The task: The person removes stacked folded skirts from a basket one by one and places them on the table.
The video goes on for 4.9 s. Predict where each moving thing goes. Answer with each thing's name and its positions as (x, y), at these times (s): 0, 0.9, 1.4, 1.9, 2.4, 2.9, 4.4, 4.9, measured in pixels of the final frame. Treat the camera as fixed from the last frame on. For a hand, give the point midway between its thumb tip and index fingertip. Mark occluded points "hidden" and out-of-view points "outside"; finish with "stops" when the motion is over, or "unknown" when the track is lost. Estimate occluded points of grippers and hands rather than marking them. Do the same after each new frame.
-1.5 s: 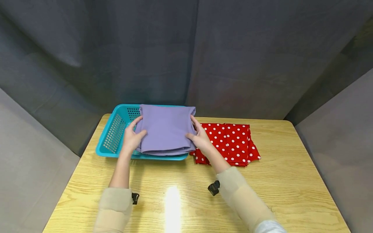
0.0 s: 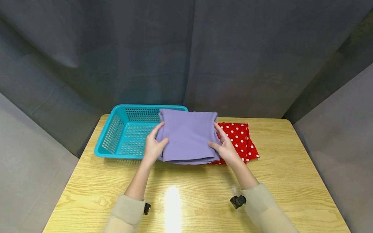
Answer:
folded purple skirt: (188, 137) (203, 144) (211, 151) (216, 157) (220, 164) (224, 170) (229, 188) (230, 191)
left hand: (171, 130) (185, 137) (193, 143) (198, 150) (203, 157) (207, 163) (213, 180) (214, 184)
right hand: (215, 131) (229, 140) (236, 146) (241, 154) (245, 160) (249, 166) (254, 181) (255, 185)

